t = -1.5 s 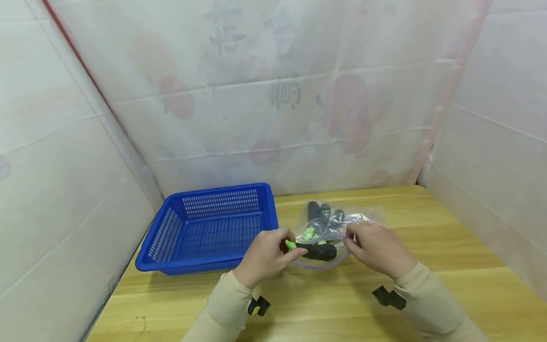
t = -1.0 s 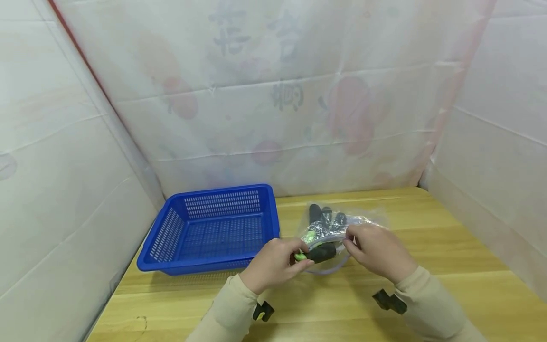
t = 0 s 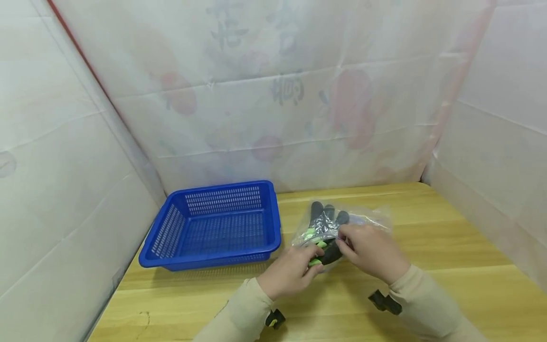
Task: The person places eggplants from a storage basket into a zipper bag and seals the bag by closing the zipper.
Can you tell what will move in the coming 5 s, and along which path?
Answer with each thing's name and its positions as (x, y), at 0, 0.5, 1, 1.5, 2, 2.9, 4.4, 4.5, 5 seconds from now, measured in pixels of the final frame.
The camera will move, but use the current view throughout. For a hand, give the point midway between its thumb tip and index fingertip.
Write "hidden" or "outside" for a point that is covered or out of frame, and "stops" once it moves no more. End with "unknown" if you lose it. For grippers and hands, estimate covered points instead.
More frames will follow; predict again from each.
dark eggplant with green stem: (329, 254) (331, 255) (330, 255) (329, 256) (330, 252) (336, 241) stops
right hand: (350, 244) (349, 245) (349, 244) (344, 249) (341, 252) (342, 254) (350, 243) (351, 241) (353, 236)

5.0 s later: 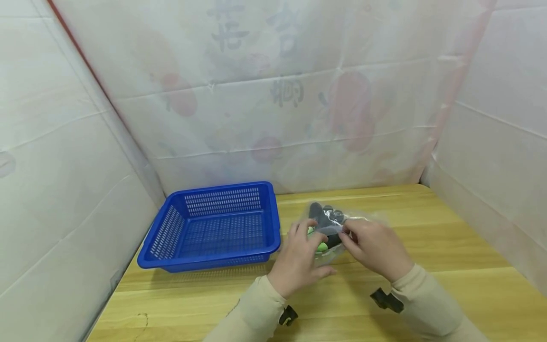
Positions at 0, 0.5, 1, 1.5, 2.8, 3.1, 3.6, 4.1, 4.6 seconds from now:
left hand: (340, 259) (338, 256) (327, 245) (323, 242) (347, 257) (349, 258) (347, 257) stops
right hand: (352, 238) (346, 246) (343, 245) (362, 241) (358, 258) (353, 260) (352, 257) (352, 254) (357, 249)

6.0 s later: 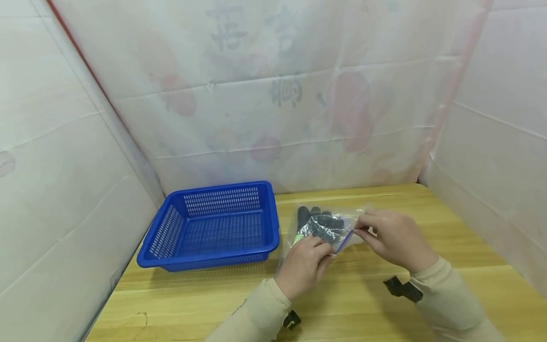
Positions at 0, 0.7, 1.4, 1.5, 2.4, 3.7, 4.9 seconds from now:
dark eggplant with green stem: hidden (337, 232) (339, 230) (339, 230) (348, 223) (359, 222) (401, 216)
clear zipper bag with eggplants: (327, 231) (331, 229) (337, 228) (337, 228) (345, 225) (356, 225) (403, 221)
right hand: (365, 234) (377, 222) (385, 212) (386, 211) (400, 201) (418, 196) (489, 204)

